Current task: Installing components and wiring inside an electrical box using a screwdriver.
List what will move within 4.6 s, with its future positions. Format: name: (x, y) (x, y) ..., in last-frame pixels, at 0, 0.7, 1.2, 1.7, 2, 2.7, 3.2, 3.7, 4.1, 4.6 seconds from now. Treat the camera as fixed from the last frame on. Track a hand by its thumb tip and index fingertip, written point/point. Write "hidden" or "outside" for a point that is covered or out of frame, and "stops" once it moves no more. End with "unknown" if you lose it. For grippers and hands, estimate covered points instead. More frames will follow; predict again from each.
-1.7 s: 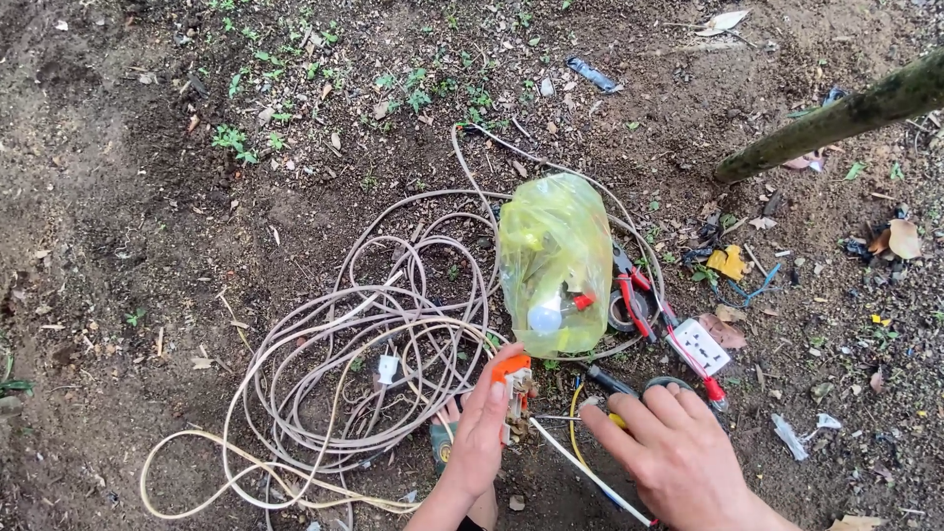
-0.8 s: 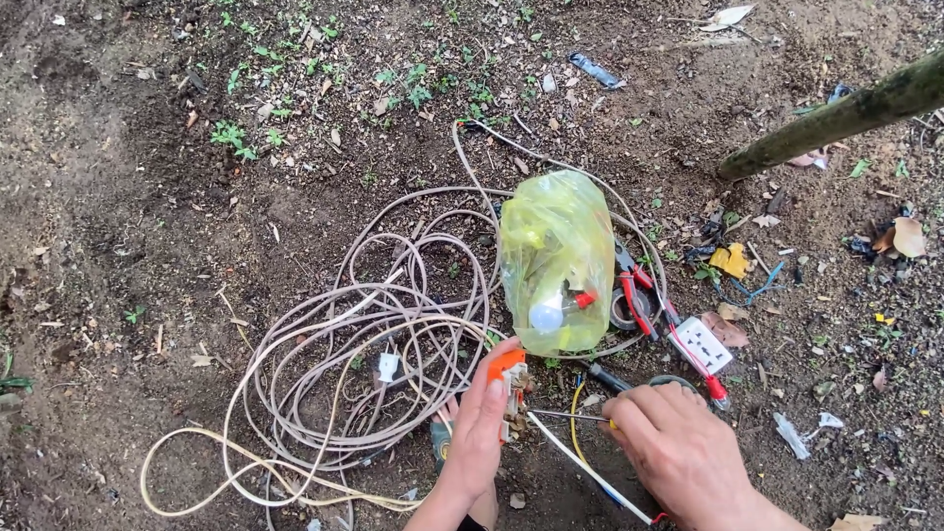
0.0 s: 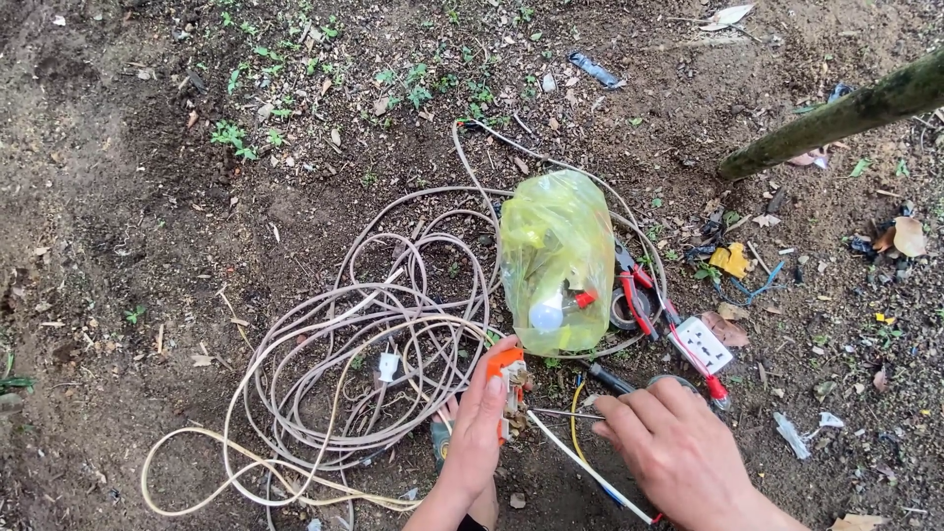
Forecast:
orange electrical socket box: (510, 385) (523, 393) (528, 396) (521, 395) (511, 385) (497, 378) stops
yellow-handled screwdriver: (599, 417) (605, 404) (588, 408) (574, 402) (561, 384) (559, 375) (563, 372) (564, 381) stops
left hand: (498, 378)/(514, 339) (514, 382)/(521, 337) (531, 392)/(533, 347) (517, 385)/(517, 344) (507, 376)/(504, 337) (500, 384)/(484, 332) (496, 392)/(478, 337) stops
right hand: (600, 425)/(603, 399) (571, 402)/(571, 405) (558, 405)/(563, 407) (550, 401)/(557, 404) (537, 387)/(546, 387) (527, 379)/(531, 376) (528, 379)/(534, 382) (531, 388)/(533, 380) stops

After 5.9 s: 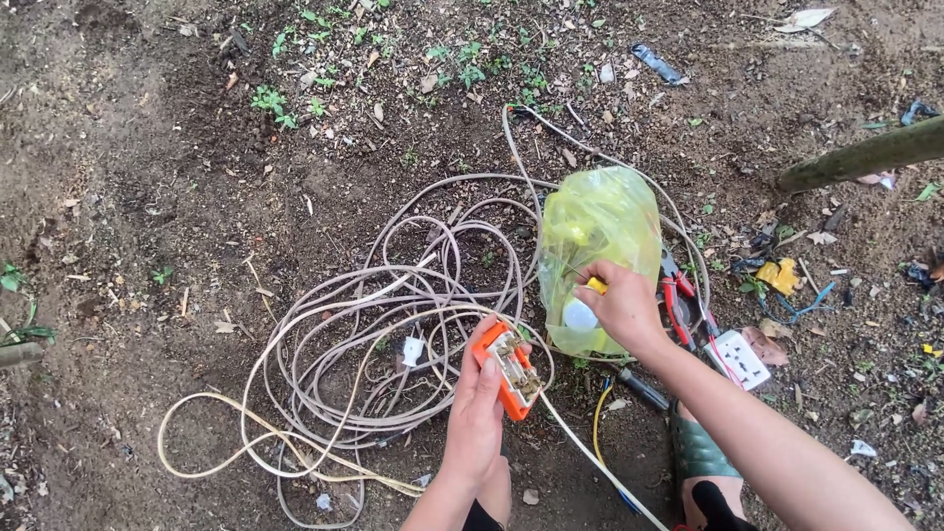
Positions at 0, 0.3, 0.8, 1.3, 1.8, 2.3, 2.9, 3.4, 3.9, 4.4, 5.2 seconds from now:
orange electrical socket box: (507, 369) (514, 380) (521, 391) (524, 400) (528, 405) (534, 405) (527, 402) (533, 407) (523, 402) (506, 401) (531, 408)
yellow-handled screwdriver: (596, 285) (623, 299) (598, 405) (584, 438) (579, 445) (588, 454) (597, 440) (589, 450) (606, 449) (575, 433) (584, 490)
left hand: (490, 359)/(495, 317) (482, 355)/(515, 320) (490, 365)/(527, 334) (497, 373)/(535, 346) (504, 376)/(541, 350) (508, 381)/(542, 351) (501, 377)/(537, 345) (510, 384)/(548, 353) (492, 372)/(537, 344) (474, 370)/(520, 340) (503, 379)/(545, 354)
right hand: (580, 292)/(583, 288) (592, 298)/(589, 289) (563, 413)/(561, 396) (557, 426)/(547, 405) (558, 428)/(546, 406) (557, 429)/(574, 428) (562, 428)/(559, 396) (560, 430)/(552, 407) (577, 426)/(591, 413) (607, 424)/(585, 420) (563, 433)/(553, 410)

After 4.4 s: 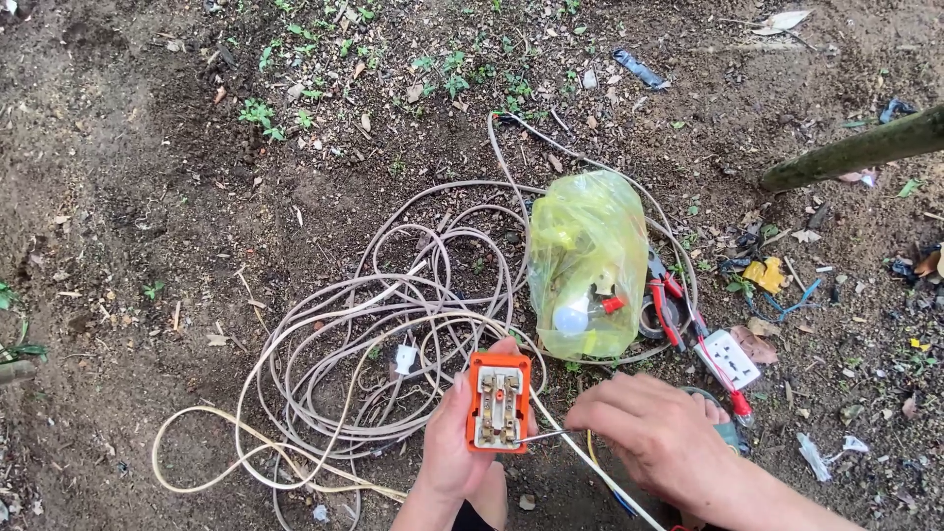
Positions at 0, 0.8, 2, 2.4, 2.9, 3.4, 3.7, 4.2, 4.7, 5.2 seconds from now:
orange electrical socket box: (499, 403) (523, 408) (507, 390) (499, 394) (500, 397) (508, 396) (511, 399) (504, 393) (489, 394) (485, 389)
yellow-handled screwdriver: (566, 432) (576, 489) hidden hidden hidden hidden hidden (531, 427) (551, 468) (542, 444)
left hand: (465, 373)/(511, 342) (494, 381)/(536, 355) (494, 383)/(518, 341) (477, 384)/(508, 346) (478, 392)/(509, 344) (494, 395)/(519, 347) (502, 402)/(527, 357) (488, 385)/(524, 354) (463, 377)/(494, 337) (462, 377)/(479, 329)
right hand: (598, 422)/(577, 419) (554, 433)/(543, 409) (556, 446)/(556, 390) (577, 454)/(537, 402) (575, 454)/(525, 411) (567, 453)/(522, 415) (564, 453)/(521, 422) (568, 447)/(517, 418) (585, 480)/(540, 476) (578, 467)/(527, 426)

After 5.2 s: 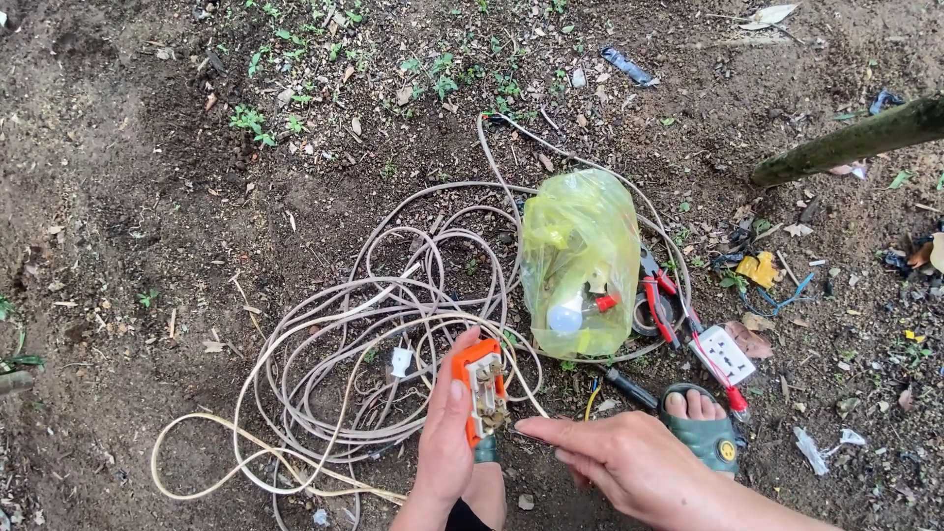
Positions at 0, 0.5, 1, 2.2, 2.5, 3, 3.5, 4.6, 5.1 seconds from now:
orange electrical socket box: (482, 391) (497, 389) (498, 390) (522, 401) (492, 388) (489, 389) (497, 388) (500, 385) (493, 382)
yellow-handled screwdriver: (540, 445) (531, 424) hidden hidden (622, 402) (603, 419) (584, 418) (595, 424) (594, 408)
left hand: (459, 380)/(475, 331) (488, 392)/(501, 342) (492, 388)/(500, 339) (531, 399)/(523, 350) (492, 385)/(490, 336) (488, 387)/(486, 337) (496, 389)/(502, 337) (495, 388)/(512, 340) (489, 379)/(501, 339)
right hand: (577, 467)/(525, 427) (572, 449)/(539, 421) (567, 428)/(573, 418) (549, 420)/(547, 417) (609, 381)/(579, 352) (587, 410)/(562, 405) (598, 431)/(582, 414) (600, 435)/(607, 433) (596, 411)/(593, 396)

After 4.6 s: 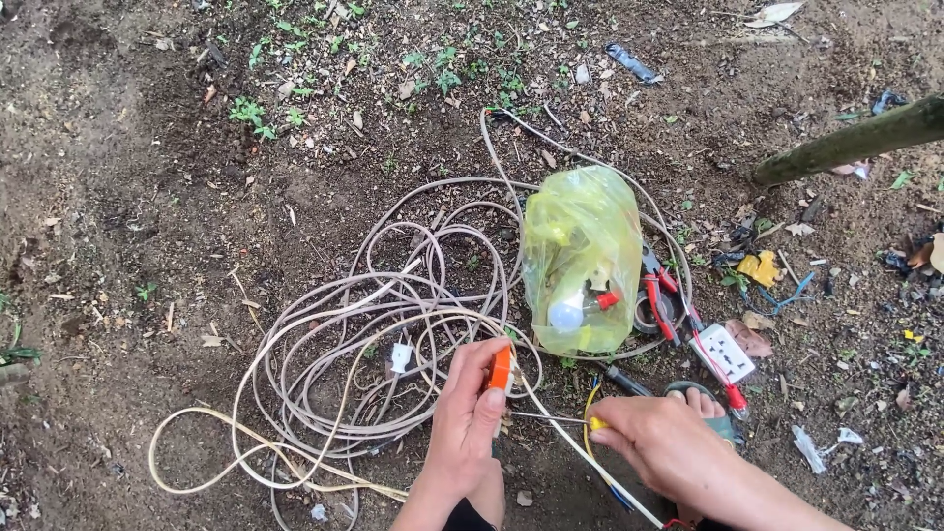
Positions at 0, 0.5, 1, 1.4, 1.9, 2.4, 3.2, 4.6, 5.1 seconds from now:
orange electrical socket box: (501, 383) (494, 381) (492, 380) (497, 381) (491, 384) (503, 384) (492, 380) (535, 402) (536, 402)
yellow-handled screwdriver: (594, 423) (594, 407) (591, 411) (592, 413) (587, 412) (570, 425) (591, 409) stops
left hand: (496, 387)/(513, 339) (490, 378)/(502, 338) (485, 379)/(501, 340) (492, 379)/(505, 341) (486, 371)/(502, 340) (501, 385)/(514, 341) (488, 377)/(502, 341) (541, 397)/(537, 352) (541, 397)/(537, 352)
right hand: (600, 434)/(606, 432) (596, 410)/(593, 396) (591, 420)/(600, 406) (592, 419)/(605, 418) (588, 422)/(595, 396) (583, 438)/(583, 437) (595, 407)/(598, 400) (558, 421)/(561, 411) (555, 422)/(568, 407)

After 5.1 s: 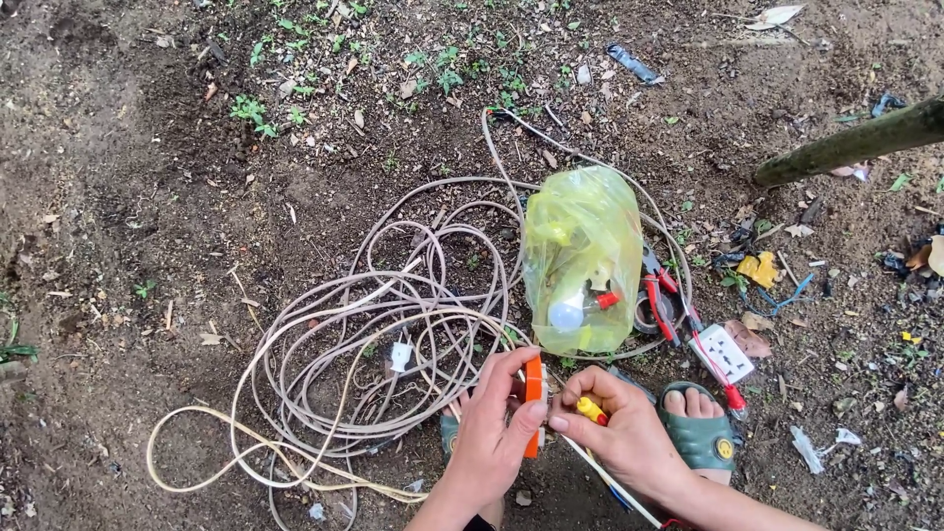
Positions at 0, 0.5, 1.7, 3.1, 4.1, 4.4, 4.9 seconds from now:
orange electrical socket box: (535, 404) (536, 404) (532, 404) (490, 371) (490, 376) (491, 379) (496, 384)
yellow-handled screwdriver: (587, 407) (588, 402) (587, 399) (576, 422) (571, 420) (559, 419) (576, 414)
left hand: (541, 399)/(536, 353) (544, 400)/(537, 353) (538, 396)/(535, 355) (512, 400)/(462, 333) (515, 410)/(461, 355) (522, 409)/(467, 363) (509, 425)/(468, 349)
right hand: (554, 424)/(567, 409) (555, 421)/(563, 402) (555, 430)/(563, 394) (581, 436)/(562, 421) (578, 433)/(556, 427) (570, 433)/(542, 437) (593, 429)/(574, 413)

